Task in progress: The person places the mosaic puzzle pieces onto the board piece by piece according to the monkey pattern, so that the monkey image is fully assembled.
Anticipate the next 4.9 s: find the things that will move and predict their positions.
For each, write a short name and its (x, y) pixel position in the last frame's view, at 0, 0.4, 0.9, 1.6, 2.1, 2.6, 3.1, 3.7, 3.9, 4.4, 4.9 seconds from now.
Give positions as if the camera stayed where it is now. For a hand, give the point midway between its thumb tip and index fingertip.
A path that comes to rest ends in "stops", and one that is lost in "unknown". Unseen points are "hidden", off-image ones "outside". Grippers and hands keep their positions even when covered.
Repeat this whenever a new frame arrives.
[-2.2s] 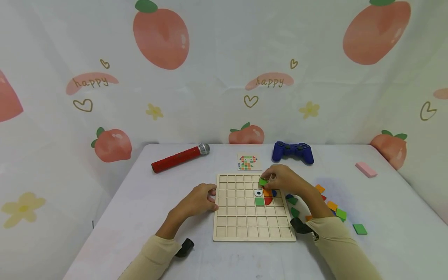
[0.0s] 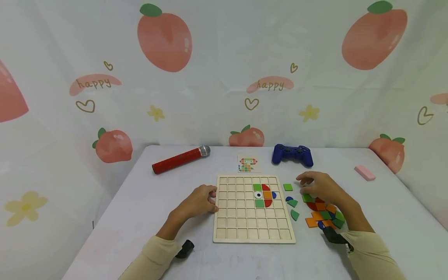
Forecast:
light green square tile: hidden (306, 189) (307, 187) (294, 185) (270, 184) (252, 186) (248, 186) stops
right hand: (297, 188) (302, 188) (305, 190) (292, 188) (267, 187) (250, 188) (245, 189) (248, 188) (256, 186) (279, 187) (290, 186)

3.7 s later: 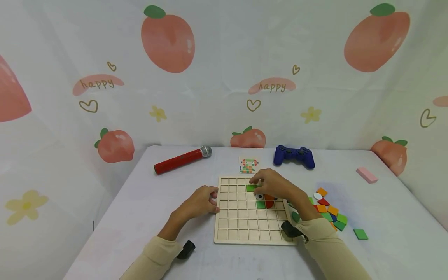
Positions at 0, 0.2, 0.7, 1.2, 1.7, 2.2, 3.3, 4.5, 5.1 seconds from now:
light green square tile: (289, 188) (289, 188) (289, 188) (289, 188) (289, 189) (288, 187) (249, 187) (241, 188) (241, 188)
right hand: (250, 189) (257, 187) (281, 188) (291, 188) (288, 190) (287, 190) (247, 189) (239, 190) (258, 191)

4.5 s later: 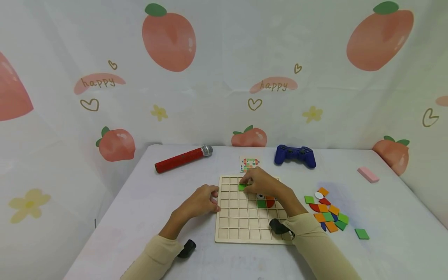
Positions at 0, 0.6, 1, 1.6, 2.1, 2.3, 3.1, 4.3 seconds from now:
red quarter-circle tile: (314, 207) hidden hidden (313, 206) (311, 204) (309, 206) (306, 204) (249, 189)
right hand: (240, 189) (259, 191) (284, 199) (307, 208) (308, 207) (307, 209) (304, 208) (248, 192)

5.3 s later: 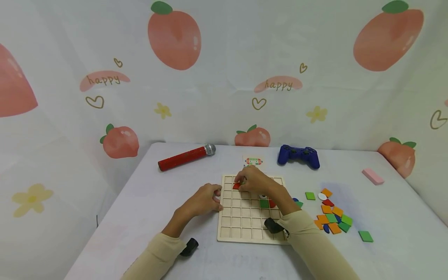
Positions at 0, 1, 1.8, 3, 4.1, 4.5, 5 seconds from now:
orange square tile: (326, 193) (326, 193) (326, 193) (326, 193) (328, 192) (324, 188) (299, 187)
right hand: (234, 188) (234, 189) (253, 188) (323, 191) (329, 194) (323, 191) (296, 189)

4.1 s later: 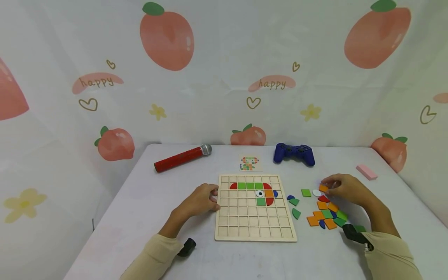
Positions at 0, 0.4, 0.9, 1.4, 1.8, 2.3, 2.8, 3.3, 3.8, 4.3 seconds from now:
orange square tile: (323, 188) (319, 185) (294, 184) (266, 186) (249, 189) (236, 192) stops
right hand: (324, 191) (318, 187) (291, 187) (264, 188) (245, 192) (233, 194) (230, 195) (236, 195) (261, 194) (279, 195)

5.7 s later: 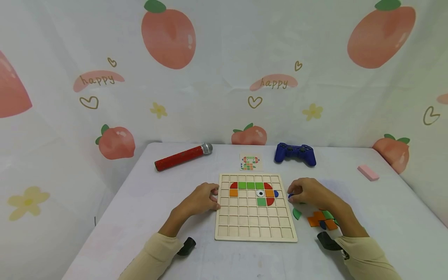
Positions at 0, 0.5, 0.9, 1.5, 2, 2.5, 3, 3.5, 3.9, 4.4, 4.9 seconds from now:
blue semicircle tile: (290, 196) (291, 197) (292, 198) (292, 197) (284, 194) (260, 191) (238, 191) (227, 191) stops
right hand: (288, 200) (289, 200) (290, 201) (290, 201) (282, 197) (257, 194) (236, 195) (225, 196) (223, 196) (224, 196) (242, 193)

